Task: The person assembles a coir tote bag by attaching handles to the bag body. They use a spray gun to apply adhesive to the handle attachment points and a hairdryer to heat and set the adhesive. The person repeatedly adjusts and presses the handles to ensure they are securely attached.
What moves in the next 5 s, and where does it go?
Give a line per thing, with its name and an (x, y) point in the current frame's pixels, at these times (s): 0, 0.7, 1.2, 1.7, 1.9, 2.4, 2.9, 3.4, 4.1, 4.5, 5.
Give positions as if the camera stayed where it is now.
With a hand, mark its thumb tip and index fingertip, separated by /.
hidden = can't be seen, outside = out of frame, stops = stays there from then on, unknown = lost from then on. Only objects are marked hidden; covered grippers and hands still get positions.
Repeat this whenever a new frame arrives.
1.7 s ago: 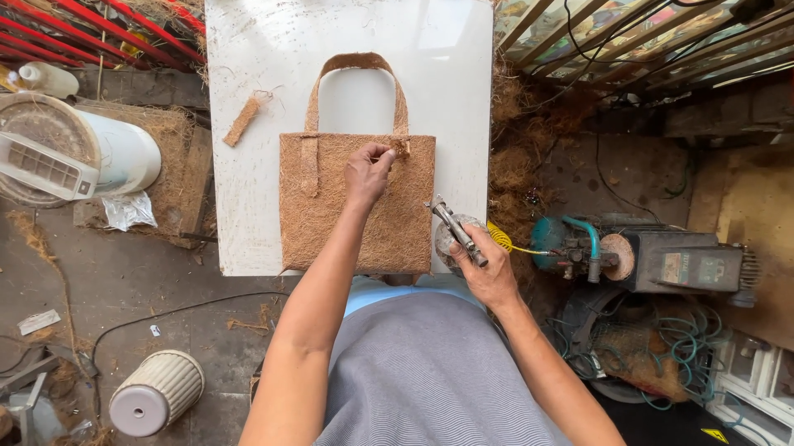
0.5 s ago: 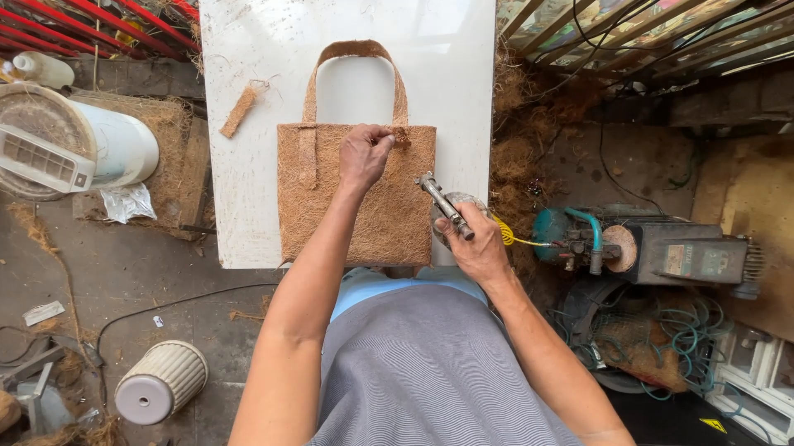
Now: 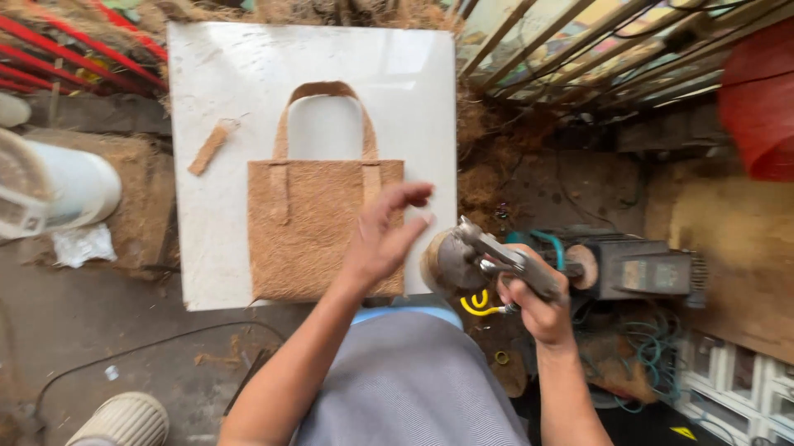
metal spray gun with canister: (481, 258) (610, 310) (616, 322) (590, 320) (582, 314) (582, 311) (574, 323) (555, 323) (565, 325) (572, 320) (548, 305)
left hand: (425, 223)/(430, 189) (563, 302)/(567, 298) (568, 303)/(577, 265) (545, 295)/(558, 289) (536, 279)/(555, 280) (537, 298)/(550, 281) (526, 317)/(539, 294) (515, 318)/(525, 295) (524, 323)/(539, 298) (525, 319)/(549, 296) (503, 299)/(519, 278)
right hand: (510, 282)/(493, 257) (644, 348)/(588, 310) (652, 357)/(579, 312) (621, 348)/(569, 310) (615, 341)/(560, 301) (628, 336)/(568, 294) (622, 353)/(563, 306) (609, 349)/(550, 307) (612, 348)/(555, 305) (626, 343)/(564, 302) (596, 330)/(545, 288)

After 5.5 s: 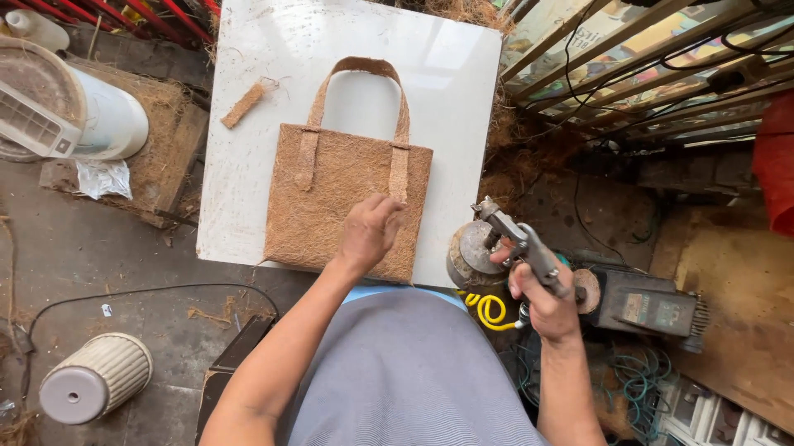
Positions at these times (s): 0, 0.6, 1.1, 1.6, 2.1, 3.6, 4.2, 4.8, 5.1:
brown coir tote bag: (346, 202) (346, 202) (352, 205) (352, 222) (345, 215) (320, 213) (294, 214) (306, 187) (303, 172)
metal spray gun with canister: (502, 248) (475, 255) (525, 247) (533, 241) (525, 237) (487, 255) (464, 256) stops
left hand: (401, 220)/(403, 209) (385, 191)/(393, 188) (298, 169)/(257, 153) (301, 216)/(286, 179) (278, 232)/(268, 196) (275, 248)/(261, 212) (254, 222)/(242, 197) (250, 217)/(246, 188) (231, 198)/(202, 148)
right hand: (526, 266)/(512, 245) (477, 263)/(475, 251) (517, 258)/(521, 249) (529, 247)/(530, 241) (524, 248)/(522, 242) (489, 267)/(491, 249) (466, 267)/(465, 253) stops

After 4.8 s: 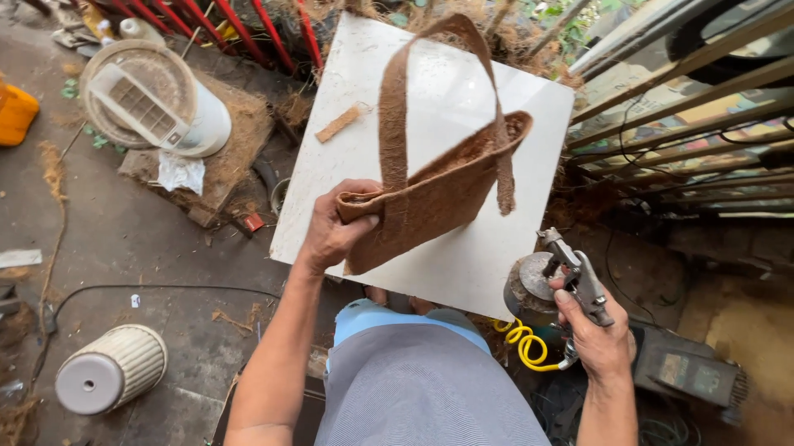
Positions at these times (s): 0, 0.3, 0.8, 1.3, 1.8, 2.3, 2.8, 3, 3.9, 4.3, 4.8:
brown coir tote bag: (428, 198) (404, 186) (426, 244) (430, 239) stops
metal spray gun with canister: (556, 280) (554, 283) (548, 283) (547, 283) (546, 263) (536, 243) (532, 240) (531, 238) (524, 239) (528, 263) (505, 285)
left hand: (373, 219)/(377, 191) (342, 200)/(322, 153) (370, 221)/(357, 196) (460, 237)/(471, 212) (463, 178)/(466, 182) (460, 175)/(460, 178) (461, 176)/(461, 177) (460, 176)/(460, 177) (460, 154)/(464, 157) (461, 164)/(464, 167) (393, 238)/(388, 224)
right hand: (560, 291)/(559, 279) (558, 291)/(555, 280) (548, 294)/(547, 286) (547, 290)/(546, 286) (536, 269)/(539, 265) (523, 248)/(531, 254) (517, 243)/(528, 254) (517, 241)/(528, 249) (502, 241)/(513, 244) (506, 268)/(514, 268) (486, 296)/(490, 283)

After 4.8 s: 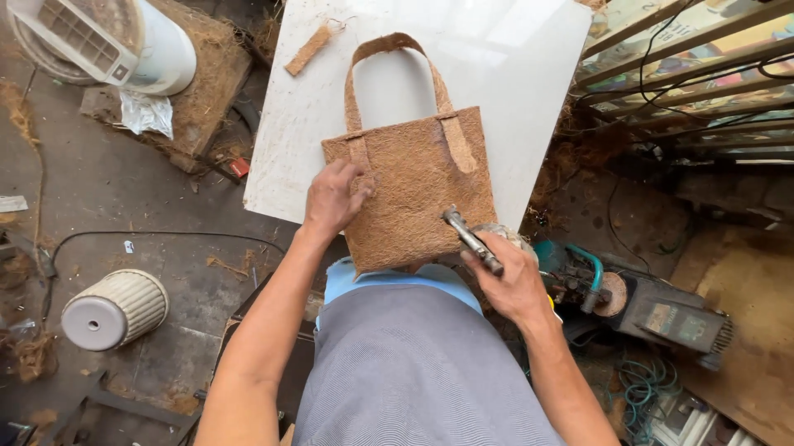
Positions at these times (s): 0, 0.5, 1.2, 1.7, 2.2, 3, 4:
metal spray gun with canister: (483, 244) (429, 233) (410, 210) (406, 202) (404, 206) (413, 228) hidden
left hand: (368, 189)/(362, 174) (369, 194)/(366, 193) (334, 118)/(341, 125) (335, 113)/(342, 119) (340, 123)/(347, 129) (343, 129)/(347, 136) (377, 179)/(373, 164)
right hand: (461, 256)/(467, 241) (406, 244)/(409, 235) (378, 221)/(386, 216) (373, 211)/(387, 210) (371, 215)/(383, 214) (389, 250)/(394, 234) unknown

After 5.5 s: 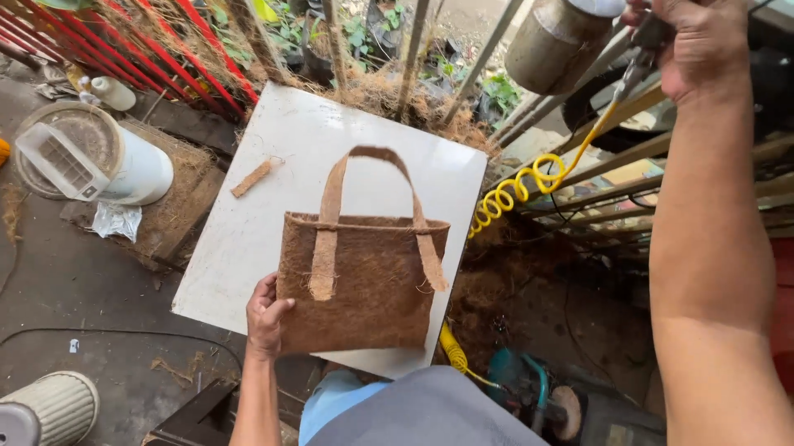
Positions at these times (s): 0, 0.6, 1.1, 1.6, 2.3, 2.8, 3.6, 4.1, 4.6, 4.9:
metal spray gun with canister: (583, 35) (564, 45) (564, 45) (564, 45) hidden hidden hidden hidden hidden hidden
black hairdryer: hidden (741, 72) hidden hidden (437, 287) (440, 292) (437, 283) (432, 272) stops
left hand: (288, 303)/(282, 276) (294, 280)/(283, 262) (279, 287)/(255, 264) (357, 281)/(344, 255) (388, 303)/(388, 283) (392, 286)/(394, 269) (389, 231)/(393, 230) stops

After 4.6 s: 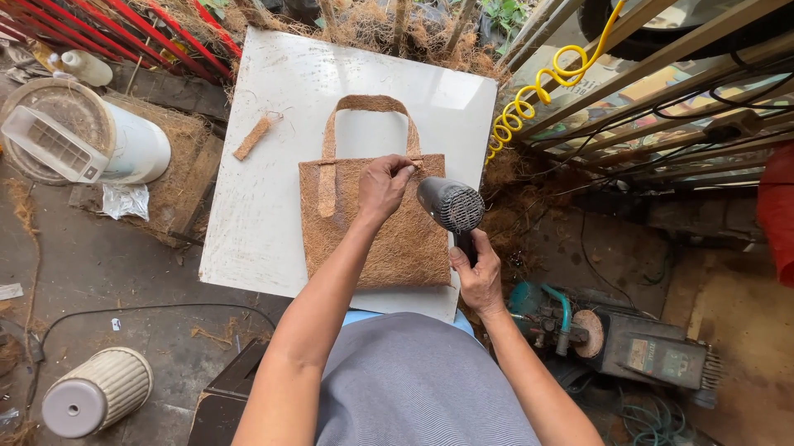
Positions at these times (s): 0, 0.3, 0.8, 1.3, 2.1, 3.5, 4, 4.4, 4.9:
black hairdryer: (453, 207) (450, 208) (451, 215) (453, 212) (451, 216) (416, 210) (373, 199) (358, 193) (354, 195)
left hand: (408, 169)/(413, 167) (408, 171)/(412, 169) (410, 172)/(414, 170) (412, 175)/(414, 172) (413, 176)/(415, 174) (320, 213)/(327, 197) (311, 170)/(316, 167) (308, 161)/(316, 161) (309, 157)/(315, 159)
right hand: (456, 246)/(459, 234) (454, 246)/(458, 234) (455, 252)/(459, 239) (454, 248)/(457, 237) (455, 251)/(457, 241) (421, 249)/(420, 240) (373, 234)/(376, 224) (355, 230)/(364, 216) (349, 234)/(357, 218)

